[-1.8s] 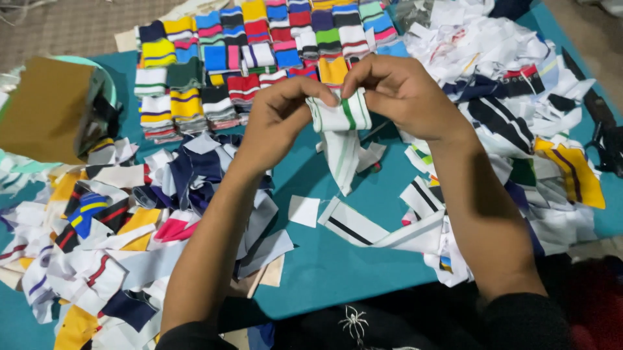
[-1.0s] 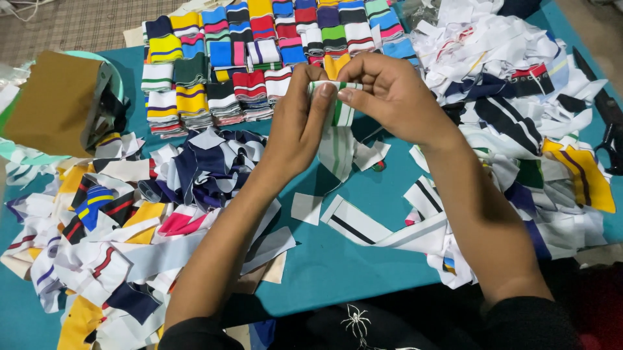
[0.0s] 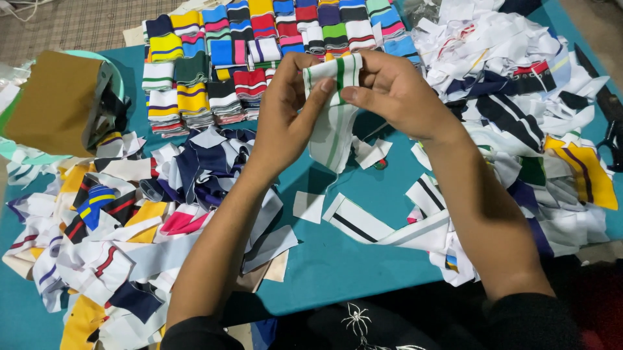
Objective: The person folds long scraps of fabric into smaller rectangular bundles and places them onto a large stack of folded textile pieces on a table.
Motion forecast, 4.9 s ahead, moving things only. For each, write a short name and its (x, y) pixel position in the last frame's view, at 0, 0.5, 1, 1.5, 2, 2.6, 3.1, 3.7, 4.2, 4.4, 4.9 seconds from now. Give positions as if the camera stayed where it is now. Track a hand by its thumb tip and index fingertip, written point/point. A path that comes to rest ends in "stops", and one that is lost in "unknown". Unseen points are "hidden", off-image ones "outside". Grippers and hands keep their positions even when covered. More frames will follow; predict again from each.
white fabric strip with green stripes: (334, 102) (338, 96) (333, 106) (333, 94) (336, 92) (339, 102) (337, 94) (340, 99) (338, 104) (331, 100) (321, 92)
left hand: (330, 82)/(326, 78) (328, 98)/(334, 78) (337, 99)/(333, 94) (334, 92)/(339, 72) (331, 101)/(338, 78) (335, 97)/(336, 86) (331, 97)/(338, 76) (326, 90)/(334, 86) (338, 96)/(339, 87) (328, 89)/(329, 88) (314, 82)/(315, 75)
right hand: (341, 94)/(327, 72) (350, 92)/(338, 71) (348, 84)/(332, 66) (343, 86)/(329, 70) (348, 90)/(334, 68) (357, 83)/(337, 65) (344, 89)/(330, 69) (369, 79)/(347, 73) (340, 95)/(338, 87) (347, 86)/(355, 96) (414, 32)/(404, 21)

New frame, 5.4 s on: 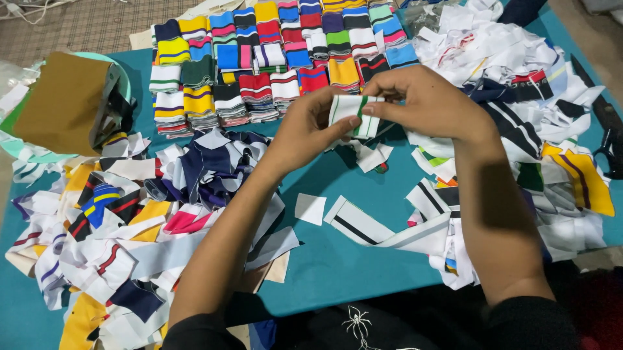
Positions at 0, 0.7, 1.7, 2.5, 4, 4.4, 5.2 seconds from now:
white fabric strip with green stripes: (356, 116) (354, 104) (336, 112) (334, 118) (232, 92) (229, 93) (216, 94)
pink and white fabric strip: (185, 223) (185, 223) (185, 223) (185, 223) hidden hidden (212, 191)
left hand: (359, 120)/(362, 105) (342, 103)/(344, 99) (325, 114)/(330, 106) (325, 122)/(326, 120) (235, 100)/(229, 88) (262, 107)/(258, 84) (273, 129)/(273, 100)
right hand: (363, 107)/(359, 110) (358, 103)/(357, 103) (344, 117)/(337, 111) (343, 124)/(340, 122) (340, 129)/(335, 124) (284, 190)/(278, 154) (236, 191)/(237, 187)

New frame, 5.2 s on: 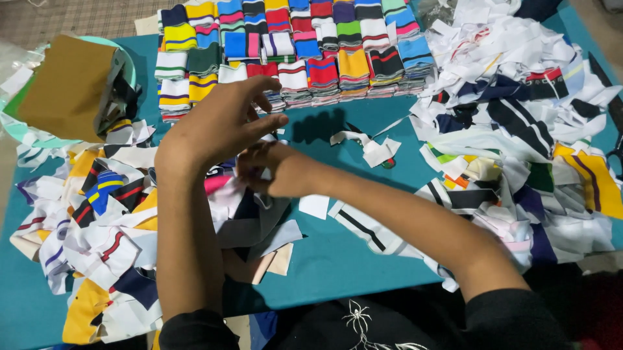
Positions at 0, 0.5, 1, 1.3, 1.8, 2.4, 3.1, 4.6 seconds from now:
pink and white fabric strip: (218, 183) (347, 84) (369, 115) (338, 127) (356, 111) (391, 86) (334, 194) (334, 196)
left hand: (282, 120)/(282, 89) (309, 157)/(301, 153) (307, 169)/(317, 167) (323, 149)/(346, 89) (356, 142)/(351, 93) (330, 160)/(323, 164) (340, 144)/(338, 131) (328, 122)/(326, 117)
right hand: (241, 182)/(242, 178) (398, 42)/(391, 35) (461, 9)/outside (370, 93)/(352, 101) (368, 79)/(365, 74) outside (344, 127)/(342, 147) (339, 119)/(332, 129)

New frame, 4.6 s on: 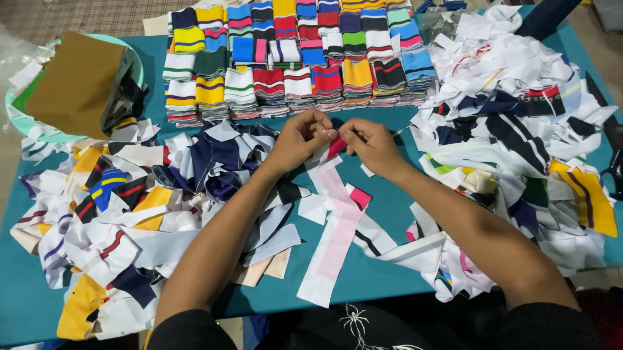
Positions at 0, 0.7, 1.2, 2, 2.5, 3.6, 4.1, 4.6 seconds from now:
right hand: (344, 130)/(337, 139) (343, 130)/(337, 134) (341, 131)/(333, 131) (342, 127)/(336, 129) (341, 127)/(338, 132) (348, 128)/(339, 125) (349, 123)/(340, 111) (343, 127)/(337, 121)

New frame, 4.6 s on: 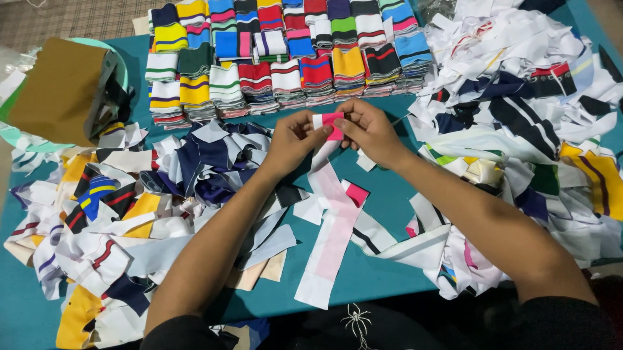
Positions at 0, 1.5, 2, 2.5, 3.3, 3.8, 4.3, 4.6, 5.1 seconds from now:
pink and white fabric strip: (337, 200) (336, 196) (340, 194) (342, 189) (346, 188) (344, 182) (344, 181) (341, 188) (336, 186)
left hand: (331, 129)/(329, 126) (328, 128)/(328, 114) (331, 120)/(332, 117) (329, 120)/(330, 115) (330, 124)/(333, 113) (327, 119)/(328, 116) (329, 122)/(329, 117) (318, 121)/(328, 117) (328, 125)/(328, 112)

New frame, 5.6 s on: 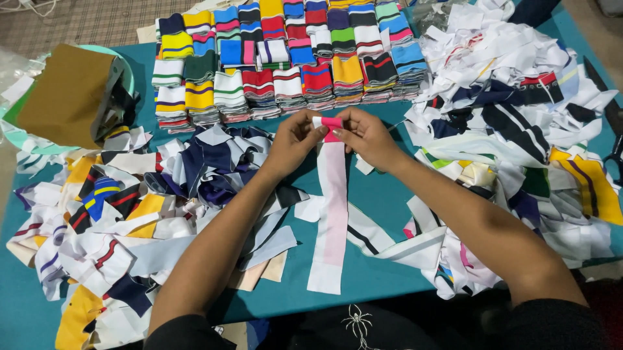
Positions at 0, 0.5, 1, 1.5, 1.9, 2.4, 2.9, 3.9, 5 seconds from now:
pink and white fabric strip: (333, 191) (333, 181) (330, 188) (331, 185) (330, 180) (331, 172) (331, 173) (331, 165) (333, 159)
left hand: (330, 129)/(331, 123) (330, 129)/(330, 121) (310, 126)/(325, 124) (328, 134)/(327, 117) (327, 127)/(326, 123) (329, 133)/(329, 123) (312, 127)/(324, 124) (324, 126)/(327, 122) (314, 130)/(326, 125)

